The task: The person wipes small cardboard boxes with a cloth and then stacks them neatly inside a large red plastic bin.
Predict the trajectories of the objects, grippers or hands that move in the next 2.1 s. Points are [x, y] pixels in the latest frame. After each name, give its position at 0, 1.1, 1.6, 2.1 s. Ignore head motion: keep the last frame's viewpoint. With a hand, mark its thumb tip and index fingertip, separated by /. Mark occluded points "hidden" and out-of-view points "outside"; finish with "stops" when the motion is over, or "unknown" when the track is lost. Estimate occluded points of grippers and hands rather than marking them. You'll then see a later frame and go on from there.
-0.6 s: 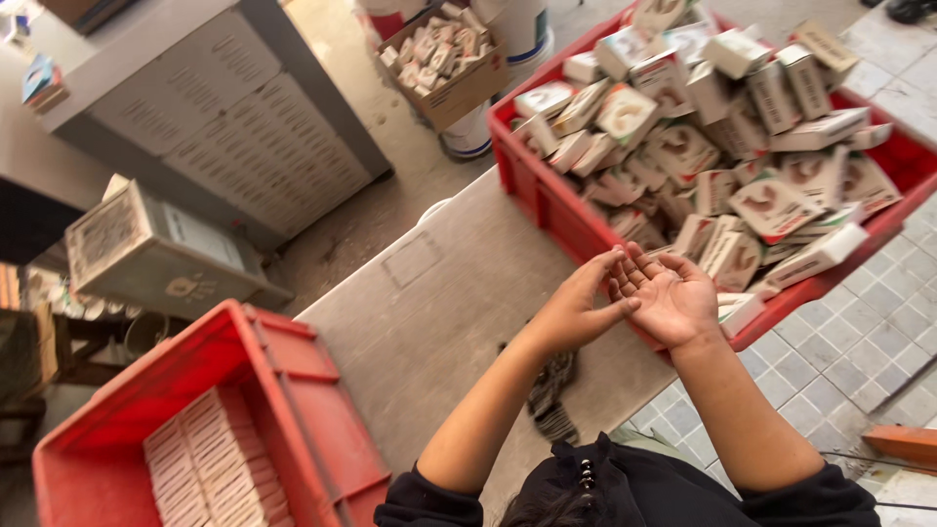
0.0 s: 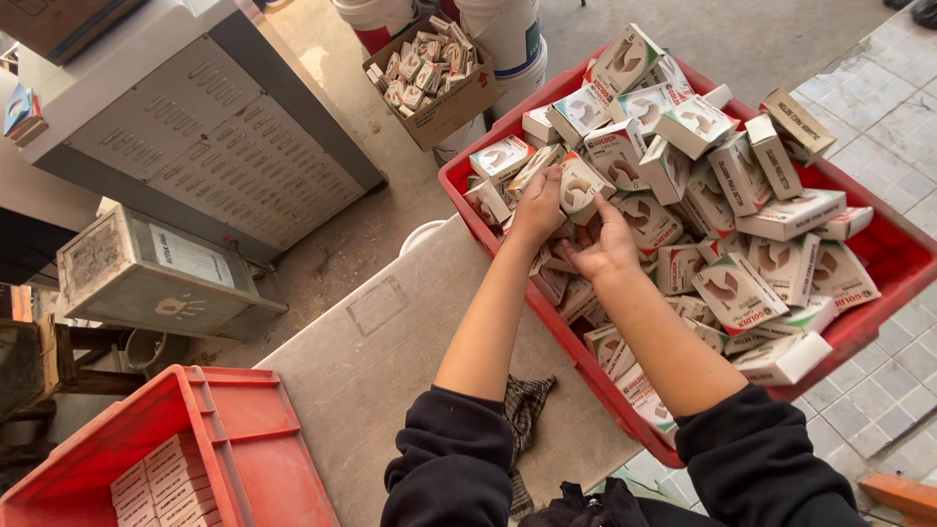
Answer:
small white printed cardboard box: [581, 186] [410, 424] [402, 519] [397, 520]
left hand: [567, 153]/[571, 157] [377, 444]/[388, 423] [394, 518]/[390, 513] outside/[376, 504]
right hand: [593, 185]/[593, 204] [430, 440]/[438, 385] [419, 469]/[414, 448] [453, 441]/[433, 435]

